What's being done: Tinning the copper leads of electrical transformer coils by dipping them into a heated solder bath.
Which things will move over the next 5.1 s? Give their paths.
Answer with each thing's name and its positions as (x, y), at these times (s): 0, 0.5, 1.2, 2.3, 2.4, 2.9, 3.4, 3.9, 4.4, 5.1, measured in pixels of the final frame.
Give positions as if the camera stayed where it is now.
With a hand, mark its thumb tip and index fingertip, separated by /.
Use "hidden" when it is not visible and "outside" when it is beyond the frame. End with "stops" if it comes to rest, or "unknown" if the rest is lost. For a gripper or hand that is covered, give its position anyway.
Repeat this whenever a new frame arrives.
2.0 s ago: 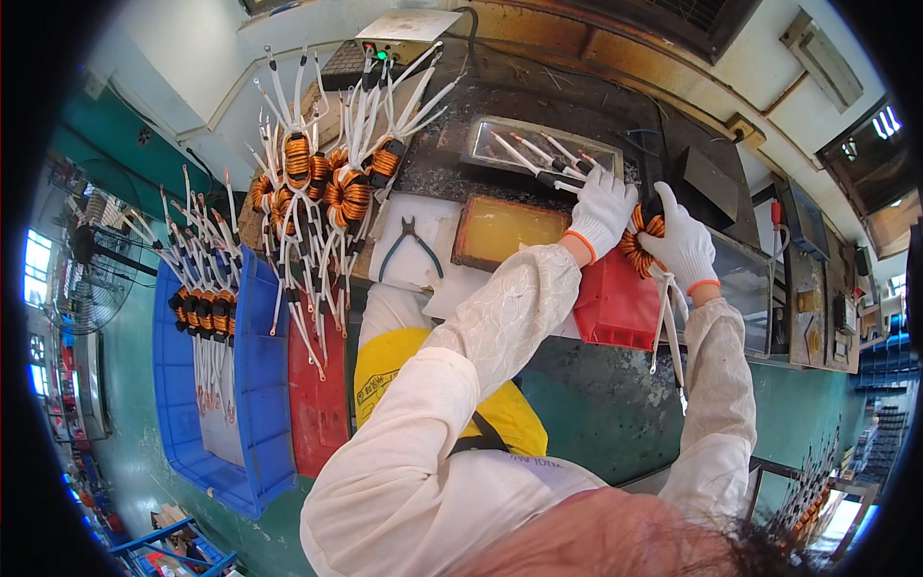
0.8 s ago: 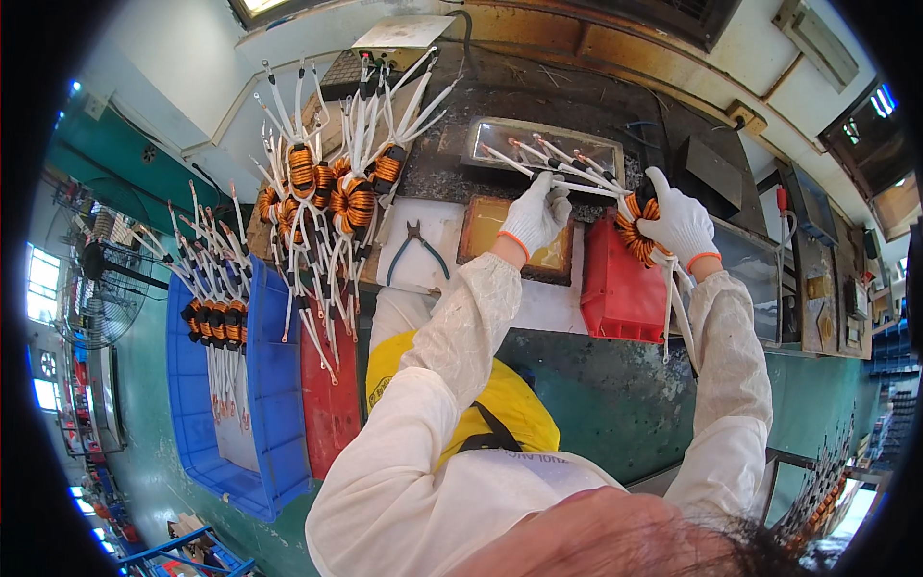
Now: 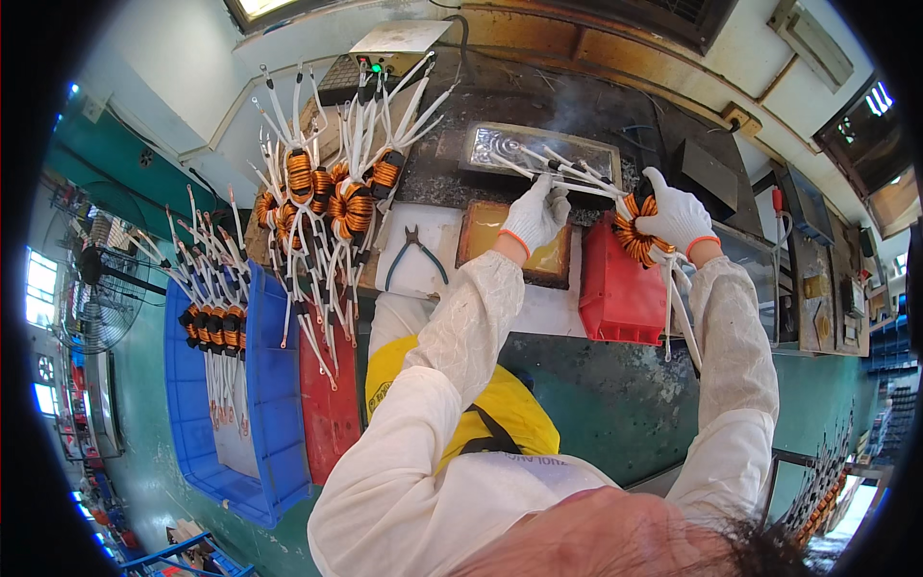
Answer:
copper coil with white leads: (639, 228) (639, 227) (639, 226) (639, 226) (639, 227) (639, 227) (648, 241) (650, 253) (652, 261) (672, 293)
left hand: (542, 172)/(553, 184) (541, 174)/(552, 186) (540, 175)/(550, 187) (539, 175)/(550, 185) (540, 175)/(550, 186) (540, 176)/(550, 186) (551, 182)/(564, 191) (560, 186)/(573, 196) (547, 272)/(560, 273) (494, 363)/(516, 371)
right hand: (646, 223)/(651, 174) (647, 224)/(650, 175) (647, 224)/(646, 178) (647, 224)/(647, 178) (647, 225)/(648, 179) (646, 224)/(647, 176) (653, 240)/(660, 188) (656, 260)/(674, 211) (652, 272)/(681, 243) (669, 302)/(696, 298)

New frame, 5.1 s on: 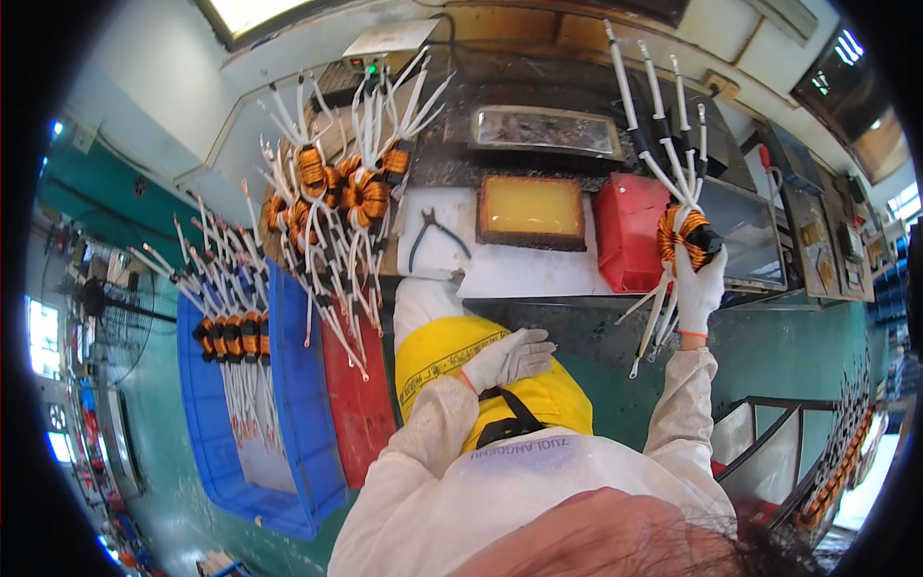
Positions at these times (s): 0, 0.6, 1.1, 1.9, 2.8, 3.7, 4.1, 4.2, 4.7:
left hand: (525, 330)/(546, 337) (529, 343)/(550, 349) (568, 374)/(589, 387) (598, 395)/(608, 413) (597, 398)/(605, 410) (588, 402)/(598, 414) (594, 405)/(602, 416) (593, 407)/(600, 419) (704, 205)/(721, 182)

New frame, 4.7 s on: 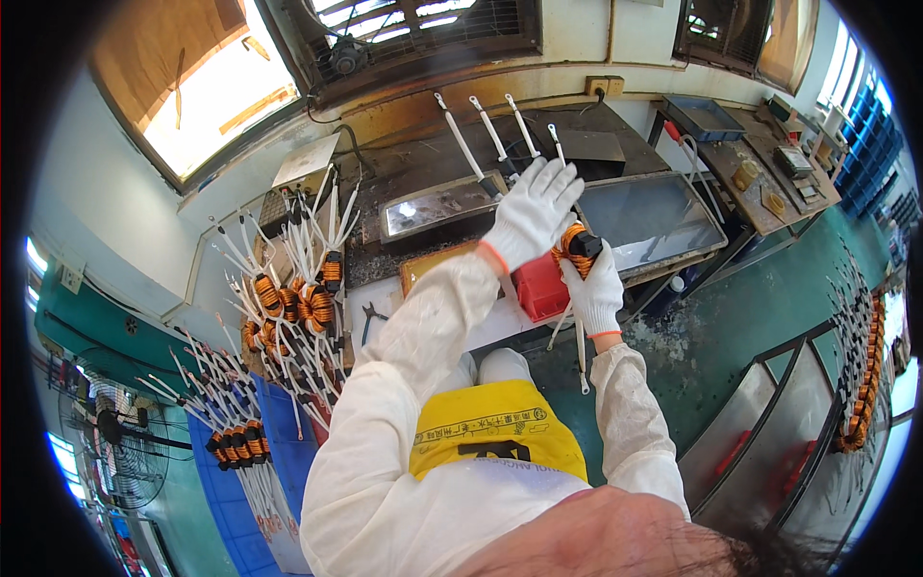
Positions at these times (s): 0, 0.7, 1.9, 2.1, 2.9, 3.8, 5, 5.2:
copper coil with white leads: (577, 247) (581, 248) (586, 259) (588, 259) (586, 257) (574, 243) (693, 335) (696, 326)
left hand: (571, 216)/(576, 188) (562, 238)/(584, 203) (578, 238)/(599, 225) (579, 237)/(599, 225) (580, 234)/(593, 223) (579, 255)/(567, 252) (651, 312)/(673, 325) (672, 315)/(693, 326)
right hand: (567, 263)/(598, 242) (566, 264)/(600, 239) (581, 329)/(585, 328) (594, 323)/(602, 320) (618, 334)/(617, 325) (577, 269)/(599, 240) (698, 334)/(713, 323) (694, 335)/(723, 319)

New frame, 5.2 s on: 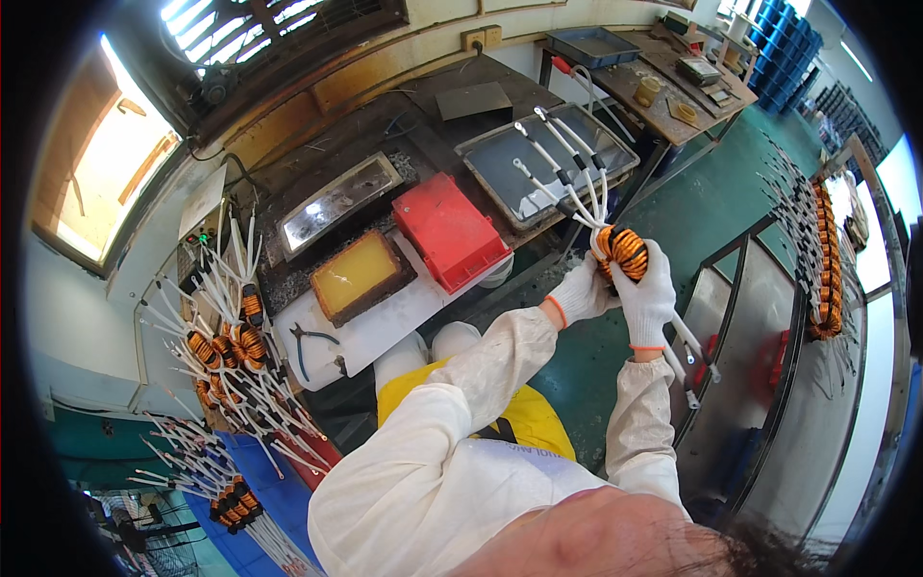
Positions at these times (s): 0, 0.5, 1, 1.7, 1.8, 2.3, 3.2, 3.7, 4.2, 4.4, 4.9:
copper coil with white leads: (622, 254) (595, 236) (686, 228) (819, 411) (816, 419) (813, 421) (831, 330) stops
left hand: (595, 247)/(621, 253) (634, 289)/(636, 276) (655, 247)/(674, 257) (522, 287)/(541, 303) (515, 290)/(533, 304) (516, 301)/(533, 316) (435, 314)/(456, 319) (498, 304)/(515, 312) (527, 311)/(548, 322) (505, 323)/(527, 332) (521, 342)/(543, 353)
right hand: (622, 264)/(649, 240) (601, 257)/(614, 234) (680, 253)/(696, 221) (812, 425)/(832, 410) (807, 433)/(827, 418) (793, 423)/(823, 424) (812, 330)/(838, 332) (780, 407)/(784, 410) (726, 523)/(719, 540) (726, 519)/(720, 537) (719, 498)/(707, 518)

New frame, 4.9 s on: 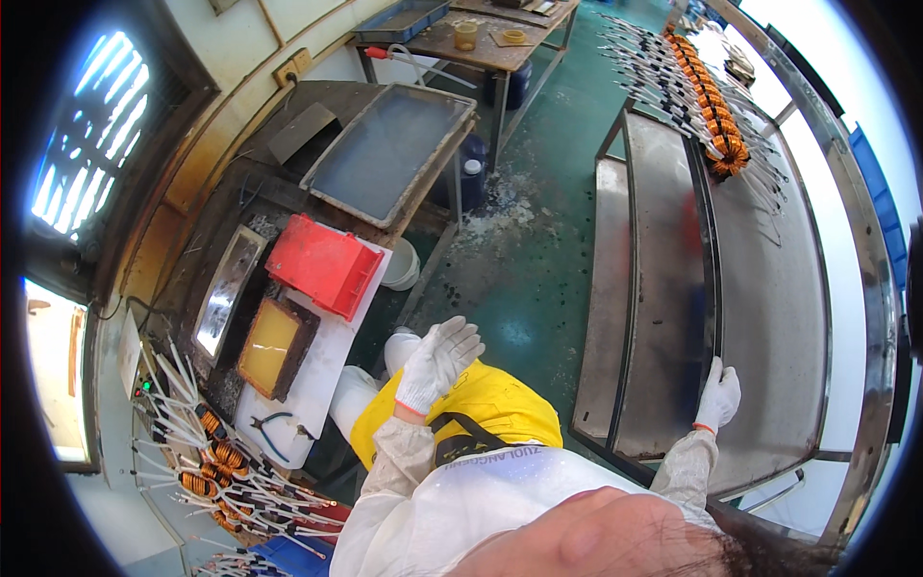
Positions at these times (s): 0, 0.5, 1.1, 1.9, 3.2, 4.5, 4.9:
copper coil with white leads: hidden hidden (195, 503) (188, 492) (195, 513) (413, 396) (422, 392)
left hand: (434, 323)/(460, 322) (353, 371)/(373, 359) (287, 488)/(290, 467) (206, 476)/(203, 493) (225, 492)/(209, 495) (446, 409)/(423, 385) (434, 403)/(422, 388)
right hand: (719, 358)/(721, 382) (672, 313)/(679, 313) (394, 370)/(388, 365) (433, 347)/(430, 343) (384, 340)/(380, 336) (440, 325)/(445, 328) (457, 322)/(454, 326)

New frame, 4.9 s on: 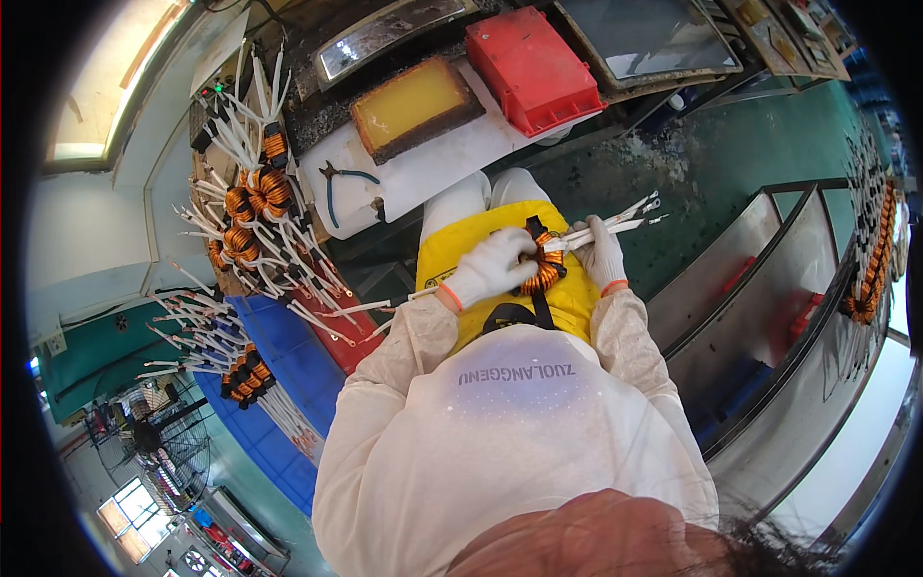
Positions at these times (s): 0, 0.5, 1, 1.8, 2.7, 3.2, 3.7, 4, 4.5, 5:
copper coil with white leads: (541, 261) (527, 261) (535, 270) (532, 245) (524, 241) stops
left hand: (531, 274)/(529, 252) (507, 228)/(499, 225) (525, 238)/(508, 227) (522, 292)/(522, 277) (376, 249)/(406, 239) (355, 211)/(378, 192) (361, 205)/(393, 190) (408, 228)/(438, 223) (417, 210)/(434, 199) (414, 220)/(442, 219)
right hand: (596, 219)/(587, 219) (604, 234)/(597, 236) (549, 244)/(561, 208) (548, 258)/(552, 225) (552, 249)/(559, 213) stops

